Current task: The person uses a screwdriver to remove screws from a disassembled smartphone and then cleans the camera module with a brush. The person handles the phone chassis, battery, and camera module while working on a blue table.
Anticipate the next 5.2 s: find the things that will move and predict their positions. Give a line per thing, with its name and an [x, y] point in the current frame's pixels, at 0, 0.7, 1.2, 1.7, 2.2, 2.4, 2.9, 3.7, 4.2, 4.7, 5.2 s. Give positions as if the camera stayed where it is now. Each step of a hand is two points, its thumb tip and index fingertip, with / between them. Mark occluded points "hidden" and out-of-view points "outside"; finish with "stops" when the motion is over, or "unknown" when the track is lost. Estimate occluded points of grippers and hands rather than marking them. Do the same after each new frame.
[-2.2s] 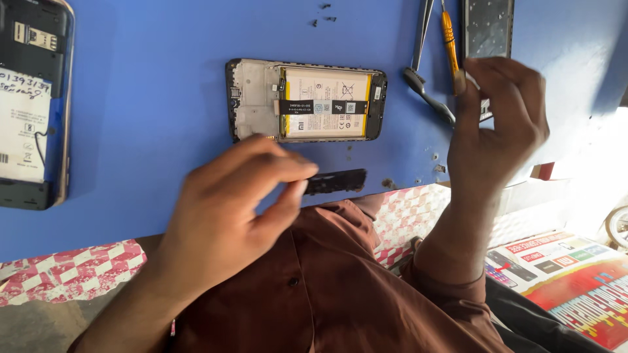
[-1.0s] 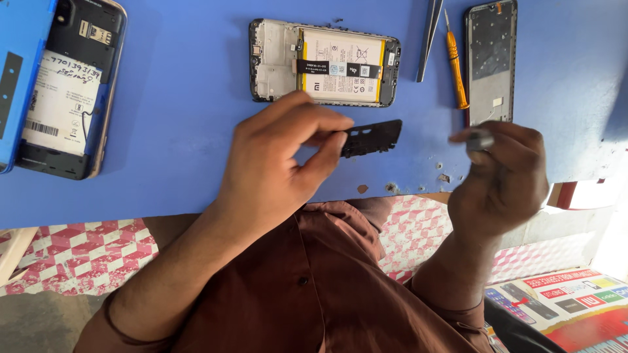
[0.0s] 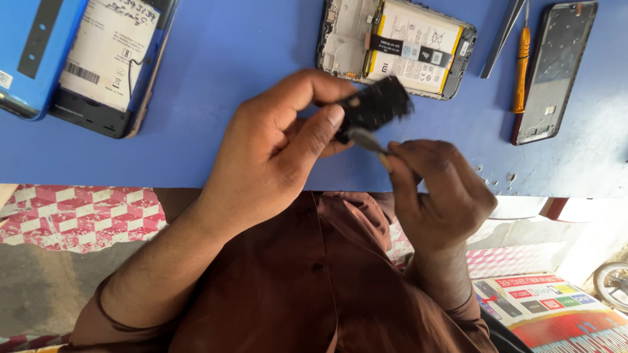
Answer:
black plastic camera module cover: [371, 108] [363, 88] [367, 90] [369, 94] [370, 95] [369, 94] [368, 101] [372, 107] [373, 112] stops
dark gray cleaning brush: [394, 157] [387, 149] [395, 144] [399, 155] [393, 150] [409, 155] [388, 160] [446, 126] [407, 153] [469, 123] [412, 128]
left hand: [340, 113]/[352, 101] [333, 101]/[326, 94] [342, 105]/[330, 98] [341, 107]/[331, 102] [341, 111]/[333, 103] [342, 106]/[331, 100] [338, 111]/[328, 105] [340, 112]/[336, 107] [339, 121]/[336, 116] [341, 115]/[340, 106] [342, 119]/[341, 106]
right hand: [386, 145]/[401, 145] [383, 142]/[396, 144] [389, 139]/[402, 138] [386, 145]/[405, 143] [380, 145]/[402, 137] [387, 150]/[413, 138] [381, 148]/[400, 143] [441, 121]/[449, 129] [414, 138]/[429, 141] [471, 115]/[475, 124] [407, 124]/[419, 122]

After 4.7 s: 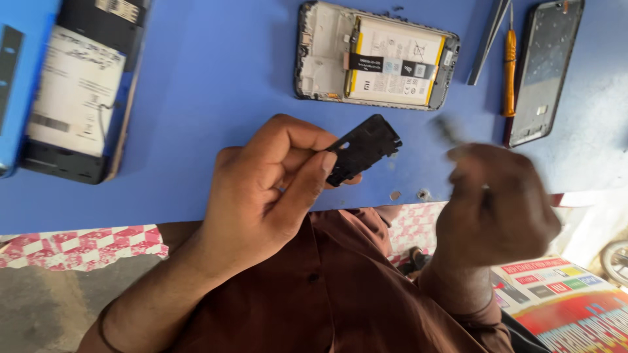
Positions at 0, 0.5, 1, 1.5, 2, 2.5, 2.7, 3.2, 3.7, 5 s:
black plastic camera module cover: [360, 149] [359, 149] [359, 148] [357, 159] [355, 162] [354, 161] [358, 144] [360, 133] [380, 171] [335, 134]
dark gray cleaning brush: [461, 151] [403, 159] [400, 156] [417, 159] [402, 174] [415, 161] [398, 172] [427, 179] [449, 184] [419, 133]
left hand: [328, 155]/[327, 145] [330, 157]/[327, 145] [327, 159]/[325, 149] [332, 166]/[343, 133] [328, 161]/[342, 141] [334, 156]/[342, 139] [327, 155]/[326, 137] [333, 161]/[334, 135] [362, 185]/[361, 151] [338, 130]/[337, 115]
right hand: [462, 142]/[468, 150] [397, 154]/[410, 152] [410, 142]/[415, 150] [407, 149]/[421, 153] [395, 168]/[418, 166] [400, 153]/[416, 166] [387, 164]/[409, 167] [402, 172]/[427, 152] [394, 169]/[407, 167] [411, 130]/[404, 125]

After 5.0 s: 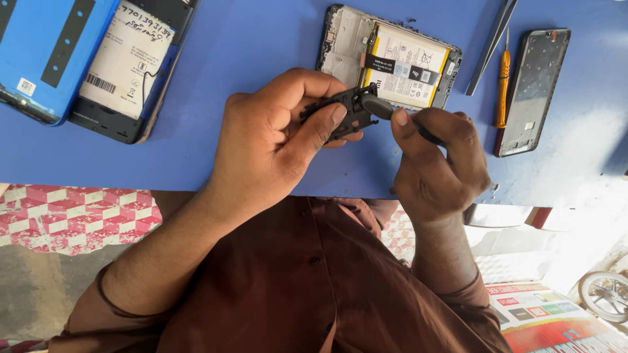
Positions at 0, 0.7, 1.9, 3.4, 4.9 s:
black plastic camera module cover: [339, 112] [337, 111] [330, 100] [324, 122] [333, 123]
dark gray cleaning brush: [410, 122] [412, 125] [395, 124] [387, 127] [394, 125]
left hand: [343, 107]/[342, 96] [338, 107]/[336, 97] [331, 102]/[329, 88] [325, 105]/[335, 86] [335, 114]/[344, 98]
right hand: [403, 120]/[398, 112] [396, 120]/[396, 116] [382, 122]/[385, 119] [379, 126]/[383, 120] [383, 127]/[384, 123]

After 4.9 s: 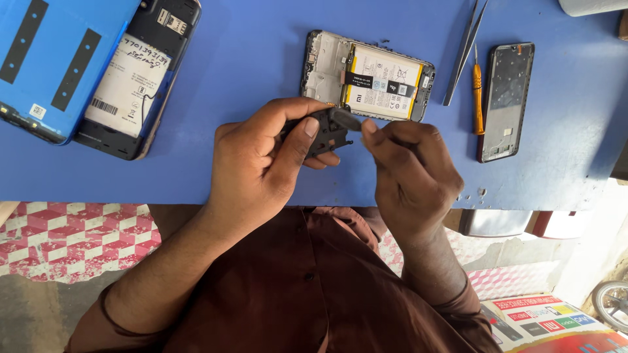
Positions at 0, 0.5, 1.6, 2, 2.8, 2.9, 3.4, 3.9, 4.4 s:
black plastic camera module cover: [317, 132] [312, 136] [317, 135] [315, 131] [315, 129] [314, 130] [318, 122] [318, 119] [318, 124]
dark gray cleaning brush: [376, 132] [368, 139] [383, 168] [376, 145] [370, 150] [390, 135] [383, 125] [368, 141] [371, 141]
right hand: [366, 135]/[366, 131] [367, 143]/[362, 128] [364, 155]/[370, 156] [360, 142]/[360, 141] [357, 142]/[357, 141] [379, 130]/[381, 129] [370, 124]/[368, 119] [361, 132]/[361, 133] [363, 131]/[364, 127]

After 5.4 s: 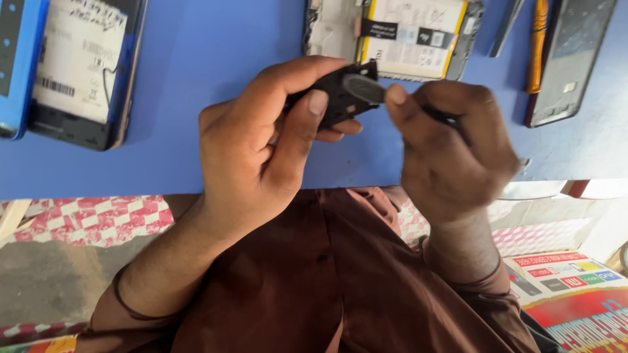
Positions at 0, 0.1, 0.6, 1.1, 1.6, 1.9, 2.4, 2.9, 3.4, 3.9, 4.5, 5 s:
black plastic camera module cover: [335, 96] [327, 91] [331, 103] [344, 97] [349, 96] [349, 84] [341, 80] [344, 85] [343, 90] [343, 87] [348, 92] [341, 93]
dark gray cleaning brush: [414, 103] [388, 121] [399, 118] [400, 118] [416, 111] [414, 105] [414, 96] [448, 78] [448, 78] [429, 85] [443, 77] [400, 103]
left hand: [320, 86]/[332, 64] [316, 86]/[331, 66] [317, 96]/[330, 76] [331, 93]/[339, 75] [335, 90]/[338, 73] [334, 80]/[340, 65] [328, 74]/[336, 55] [325, 80]/[336, 59] [325, 85]/[333, 67] [327, 86]/[335, 68] [336, 90]/[344, 67] [357, 58]/[347, 44]
right hand: [395, 103]/[387, 94] [380, 109]/[377, 107] [392, 105]/[390, 102] [393, 106]/[392, 104] [408, 98]/[407, 91] [408, 104]/[401, 87] [405, 102]/[394, 84] [407, 96]/[409, 91] [426, 97]/[425, 84] [410, 85]/[414, 74] [424, 81]/[424, 72] [385, 116]/[393, 95]

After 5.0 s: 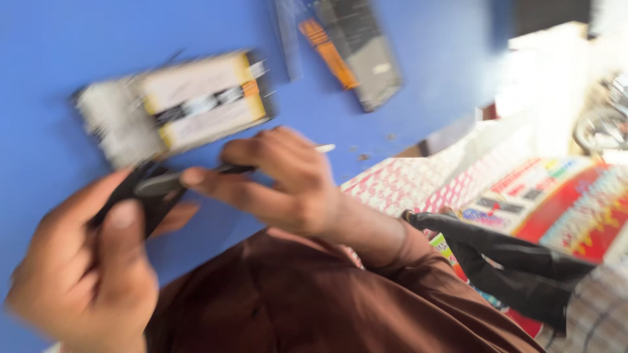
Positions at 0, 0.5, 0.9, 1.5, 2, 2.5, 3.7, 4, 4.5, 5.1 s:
black plastic camera module cover: [139, 200] [125, 197] [123, 188] [138, 203] [154, 217] [152, 214] [142, 204] [144, 200] [164, 193] [157, 205]
dark gray cleaning brush: [216, 172] [211, 184] [223, 155] [229, 173] [250, 156] [236, 159] [225, 179] [238, 167] [236, 169] [264, 147]
left hand: [123, 173]/[130, 153] [120, 200]/[131, 169] [107, 192]/[118, 162] [132, 208]/[125, 175] [147, 223]/[139, 190] [145, 219]/[138, 189] [129, 214]/[118, 188] [134, 208]/[123, 183] [147, 206]/[144, 180] [145, 206]/[140, 178]
right hand: [217, 184]/[194, 175] [215, 185]/[186, 184] [201, 179]/[182, 168] [220, 164]/[201, 165] [233, 159]/[223, 160] [233, 156]/[223, 159] [213, 185]/[214, 188] [222, 172]/[220, 173] [231, 172]/[216, 174] [239, 142]/[233, 145]

